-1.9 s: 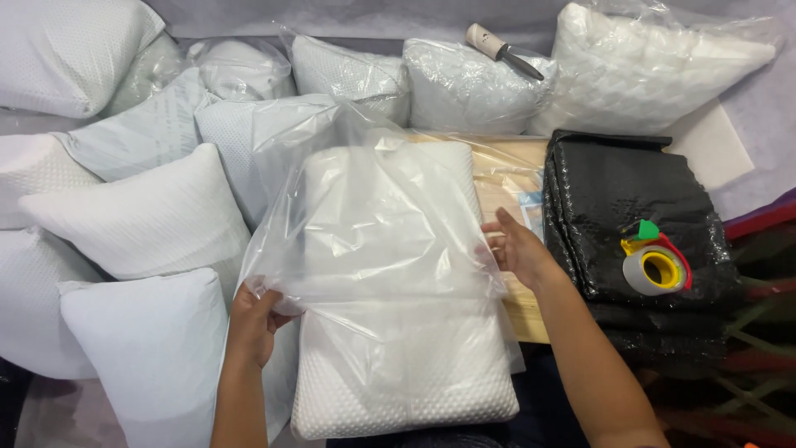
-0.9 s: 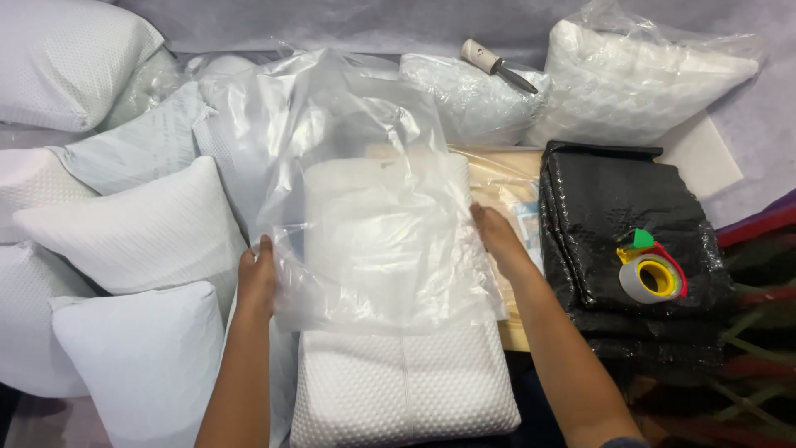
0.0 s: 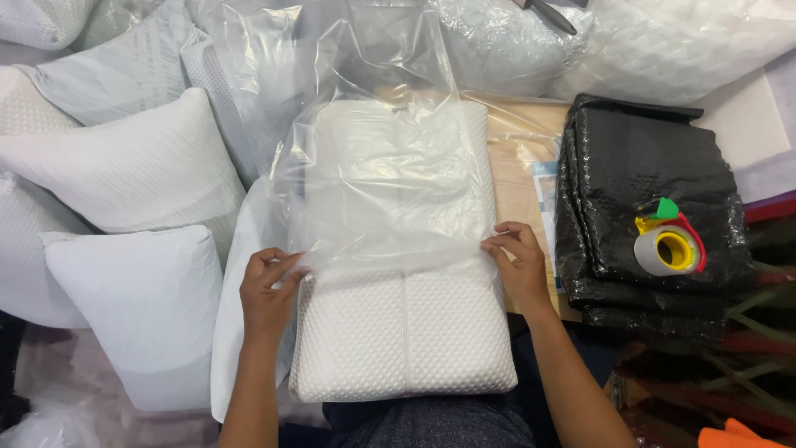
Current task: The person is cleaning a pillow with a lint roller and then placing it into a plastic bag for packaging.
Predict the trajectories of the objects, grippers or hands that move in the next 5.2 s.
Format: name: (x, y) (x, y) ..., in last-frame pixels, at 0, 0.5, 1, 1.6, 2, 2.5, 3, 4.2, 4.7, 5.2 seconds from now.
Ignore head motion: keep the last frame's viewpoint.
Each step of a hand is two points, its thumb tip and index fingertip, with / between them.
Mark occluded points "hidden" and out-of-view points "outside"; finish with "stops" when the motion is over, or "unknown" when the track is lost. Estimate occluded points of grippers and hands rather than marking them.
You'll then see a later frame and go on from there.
clear plastic bag: (373, 156) (370, 151) (384, 142) (382, 142) (382, 144) (381, 150) (379, 151) (384, 140) outside (369, 2)
left hand: (305, 268)/(300, 255) (308, 255)/(288, 238) (266, 267)/(266, 253) (296, 279)/(281, 255) (288, 266)/(269, 239) unknown
right hand: (484, 245)/(485, 244) (480, 235)/(492, 216) (521, 235)/(508, 202) (528, 245)/(513, 215) (514, 231)/(511, 213) (505, 216)/(506, 218) (505, 221)/(500, 219) (513, 201)/(493, 200) (579, 55)/(557, 29) (478, 111)/(481, 98)

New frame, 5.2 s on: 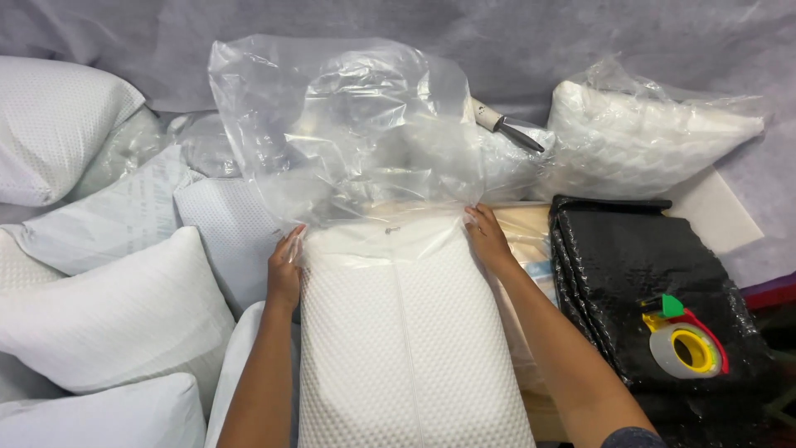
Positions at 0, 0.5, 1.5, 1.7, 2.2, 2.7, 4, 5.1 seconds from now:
clear plastic bag: (354, 143) (367, 146) (369, 179) (369, 185) (366, 184) (363, 174) (356, 298) (378, 340)
white textured pillow with blue logo: (405, 355) (402, 342) (398, 373) (401, 384) (398, 378) (392, 366) (393, 393) (396, 403)
left hand: (296, 237)/(301, 224) (296, 233)/(302, 235) (273, 294)/(280, 281) (266, 300)/(262, 279) (255, 293)/(253, 271) (237, 254)/(233, 253) outside outside/(282, 442)
right hand: (465, 223)/(465, 210) (472, 215)/(463, 222) (492, 261)/(482, 252) (491, 264)/(487, 251) (493, 262)/(491, 243) (499, 253)/(494, 236) (494, 371)/(487, 342) (497, 414)/(502, 373)

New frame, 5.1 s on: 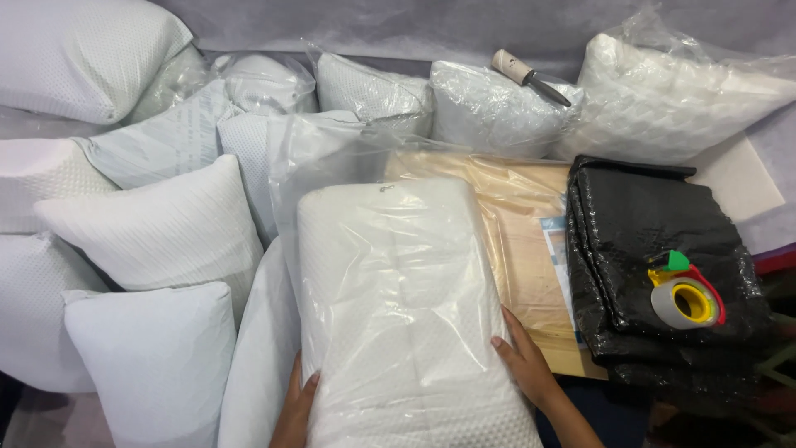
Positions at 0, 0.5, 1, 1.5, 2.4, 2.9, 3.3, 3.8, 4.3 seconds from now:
clear plastic bag: (392, 268) (393, 282) (402, 306) (401, 311) (382, 222) (387, 232) (407, 274) (419, 281) (418, 297)
white textured pillow with blue logo: (404, 321) (402, 320) (404, 318) (405, 320) (385, 225) (388, 228) (406, 260) (420, 266) (424, 275)
left hand: (314, 370)/(302, 347) (272, 324)/(274, 310) (316, 354)/(300, 328) (314, 365)/(299, 340) (290, 331)/(280, 308) (319, 385)/(314, 381) (332, 434)/(311, 436) (356, 425)/(347, 444) (370, 403)/(329, 368)
right hand: (495, 336)/(503, 306) (508, 271)/(512, 253) (497, 316)/(497, 297) (490, 317)/(498, 290) (505, 291)/(500, 264) (502, 336)/(512, 347) (521, 371)/(538, 377) (533, 380)/(536, 380) (515, 364)/(535, 359)

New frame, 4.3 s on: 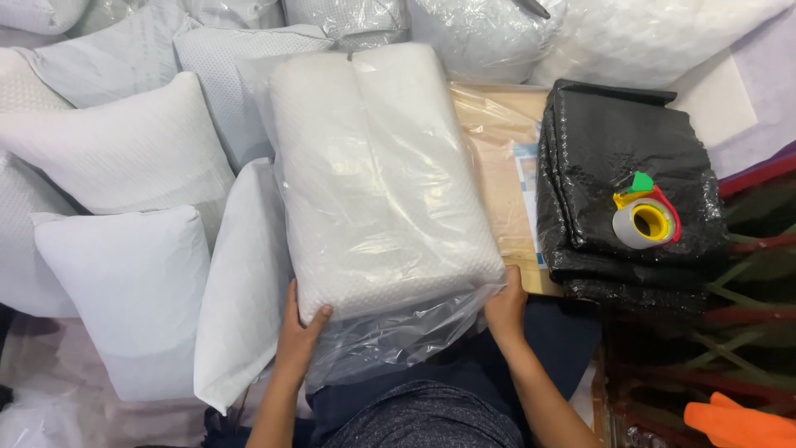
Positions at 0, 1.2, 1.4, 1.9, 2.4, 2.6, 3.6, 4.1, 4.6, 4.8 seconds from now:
clear plastic bag: (379, 209) (381, 215) (379, 221) (379, 221) (383, 220) (385, 220) (401, 190) (401, 201) (368, 179) (374, 174)
white textured pillow with blue logo: (379, 180) (371, 181) (371, 181) (371, 181) (378, 188) (376, 189) (388, 164) (395, 175) (362, 146) (363, 139)
left hand: (327, 302)/(293, 277) (298, 352)/(278, 318) (285, 300)/(272, 281) (276, 274)/(273, 261) (309, 259)/(291, 246) (310, 257)/(298, 243) (274, 220)/(273, 213) (347, 196)/(320, 192) (307, 163)/(281, 147) (311, 154)/(265, 153)
right hand: (475, 280)/(496, 275) (537, 368)/(532, 311) (531, 301)/(540, 260) (496, 267)/(497, 252) (478, 245)/(492, 231) (475, 230)/(490, 204) (414, 309)/(409, 271) (489, 207)/(509, 189) (477, 200)/(495, 178) (467, 180)/(489, 167)

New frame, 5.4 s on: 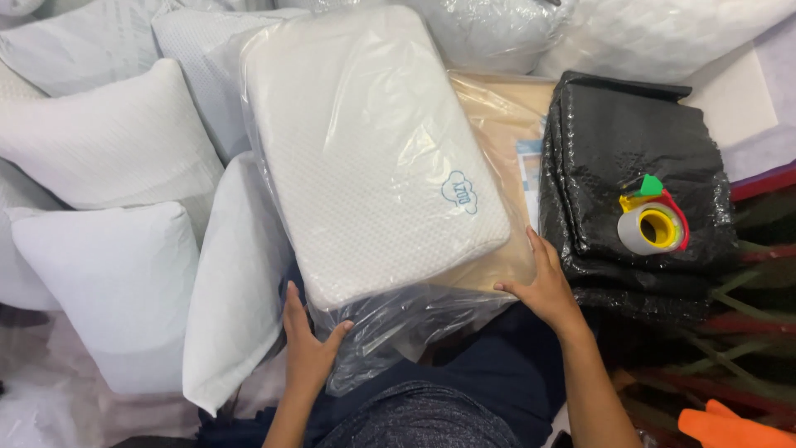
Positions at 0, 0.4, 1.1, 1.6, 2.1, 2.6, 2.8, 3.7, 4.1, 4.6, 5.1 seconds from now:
clear plastic bag: (383, 193) (392, 198) (395, 214) (395, 202) (386, 197) (359, 191) (364, 203) (368, 220) (367, 217) (359, 205) (361, 218)
white textured pillow with blue logo: (371, 156) (371, 156) (371, 156) (371, 156) (376, 166) (349, 197) (349, 197) (349, 197) (349, 197) (347, 181) (352, 189)
left hand: (348, 317)/(286, 281) (347, 368)/(328, 335) (315, 379)/(315, 367) (316, 369)/(296, 345) (347, 306)/(297, 270) (300, 317)/(253, 284) (298, 346)/(267, 322) (254, 377)/(246, 357) (258, 374)/(251, 350) (294, 311)/(272, 293) (286, 335)/(265, 315)
right hand: (498, 282)/(529, 227) (555, 286)/(546, 275) (567, 287)/(558, 275) (570, 312)/(579, 295) (482, 293)/(494, 236) (492, 306)/(488, 278) (517, 315)/(509, 313) (519, 350)/(511, 342) (541, 346)/(524, 337) (464, 290)/(478, 262) (471, 307)/(499, 268)

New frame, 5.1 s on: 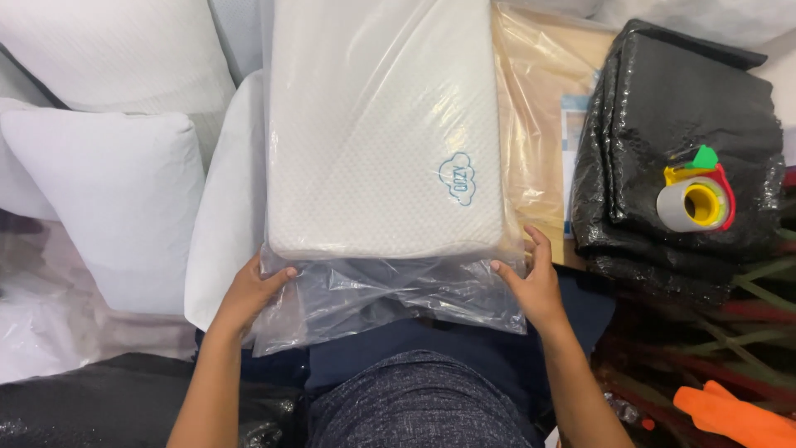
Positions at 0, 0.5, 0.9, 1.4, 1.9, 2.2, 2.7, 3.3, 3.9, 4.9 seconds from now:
clear plastic bag: (386, 156) (389, 169) (387, 168) (384, 165) (384, 162) (386, 156) (383, 138) stops
left hand: (295, 269)/(272, 247) (284, 324)/(273, 296) (269, 335)/(248, 298) (260, 345)/(276, 336) (242, 329)/(255, 319) (236, 303)/(246, 299) (231, 261)/(242, 253) (368, 271)/(365, 266) (355, 280)/(362, 275) (345, 298)/(361, 295)
right hand: (491, 264)/(524, 228) (515, 305)/(534, 264) (527, 325)/(542, 293) (529, 313)/(509, 311) (537, 312)/(525, 305) (543, 301)/(535, 295) (548, 250)/(538, 250) (548, 257)/(538, 255) (548, 261)/(540, 250) (476, 287)/(471, 293)

